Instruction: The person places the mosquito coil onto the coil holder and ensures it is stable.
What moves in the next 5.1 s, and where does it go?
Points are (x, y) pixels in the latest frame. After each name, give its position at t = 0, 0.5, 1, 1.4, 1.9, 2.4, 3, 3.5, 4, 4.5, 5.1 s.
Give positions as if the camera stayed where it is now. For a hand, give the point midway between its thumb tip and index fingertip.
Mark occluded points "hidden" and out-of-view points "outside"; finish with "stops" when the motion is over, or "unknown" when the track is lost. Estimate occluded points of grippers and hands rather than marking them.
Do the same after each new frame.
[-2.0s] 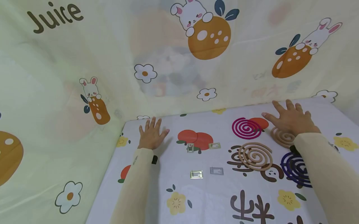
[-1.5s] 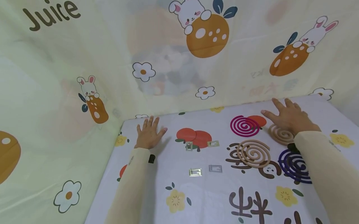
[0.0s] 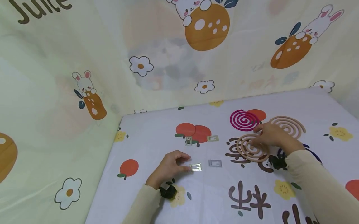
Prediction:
tan spiral mosquito coil: (253, 147) (253, 148) (252, 149) (252, 150) (251, 153) (249, 155) (248, 156) (245, 158) (244, 160) (243, 161) (241, 164)
shiny metal coil holder: (195, 167) (195, 167) (196, 168) (199, 170) (203, 173) (211, 177) (217, 179) (219, 180) (225, 181) (227, 182) (230, 180)
left hand: (197, 163) (199, 165) (200, 166) (202, 168) (205, 170) (214, 174) (220, 176) (222, 178) (227, 180) (230, 179) (232, 177)
right hand: (256, 137) (259, 140) (261, 142) (261, 142) (260, 143) (258, 145) (258, 146) (255, 147) (255, 149) (255, 150) (252, 152)

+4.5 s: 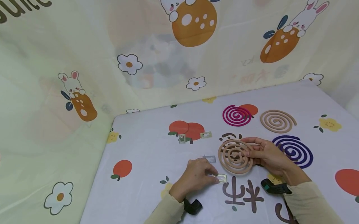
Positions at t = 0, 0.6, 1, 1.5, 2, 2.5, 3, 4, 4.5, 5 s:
tan spiral mosquito coil: (236, 156) (234, 159) (233, 161) (232, 163) (232, 165) (232, 166) (231, 167) (228, 169) stops
shiny metal coil holder: (221, 178) (223, 176) (225, 175) (227, 173) (229, 174) (230, 174) (228, 173) stops
left hand: (223, 175) (225, 173) (226, 172) (229, 172) (230, 172) (230, 172) (228, 172) (226, 169) stops
right hand: (247, 145) (244, 147) (243, 148) (242, 150) (241, 152) (241, 152) (239, 152) (235, 156) stops

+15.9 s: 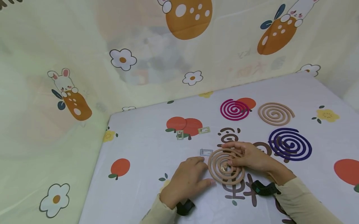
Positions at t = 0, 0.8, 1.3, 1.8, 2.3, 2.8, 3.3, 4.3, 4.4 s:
tan spiral mosquito coil: (226, 166) (227, 166) (227, 167) (226, 166) (226, 166) (226, 167) (225, 168) (214, 170) (212, 171)
shiny metal coil holder: (226, 168) (226, 168) (227, 169) (228, 169) (228, 169) (229, 169) (228, 170) (216, 172) (214, 172)
left hand: (216, 172) (219, 167) (222, 166) (223, 168) (223, 169) (223, 171) (222, 172) (211, 174) (210, 174)
right hand: (229, 153) (234, 153) (236, 166) (235, 166) (235, 166) (235, 167) (235, 165) (223, 167) (222, 167)

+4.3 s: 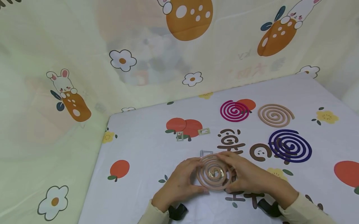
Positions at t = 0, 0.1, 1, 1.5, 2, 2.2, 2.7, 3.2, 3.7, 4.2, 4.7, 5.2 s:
tan spiral mosquito coil: (214, 172) (212, 172) (201, 171) (193, 168) (189, 164) (188, 164) (187, 164) (185, 163) (185, 163) (180, 162) (176, 158) (173, 155)
shiny metal coil holder: (217, 174) (215, 174) (203, 173) (195, 170) (191, 166) (190, 166) (189, 165) (188, 165) (187, 165) (183, 164) (178, 161) (173, 158)
left hand: (211, 175) (210, 176) (198, 174) (191, 172) (188, 170) (187, 169) (186, 168) (184, 168) (184, 169) (180, 167) (177, 164) (174, 161)
right hand: (224, 169) (222, 169) (210, 168) (202, 166) (200, 162) (200, 161) (201, 163) (199, 163) (198, 161) (194, 160) (188, 156) (185, 153)

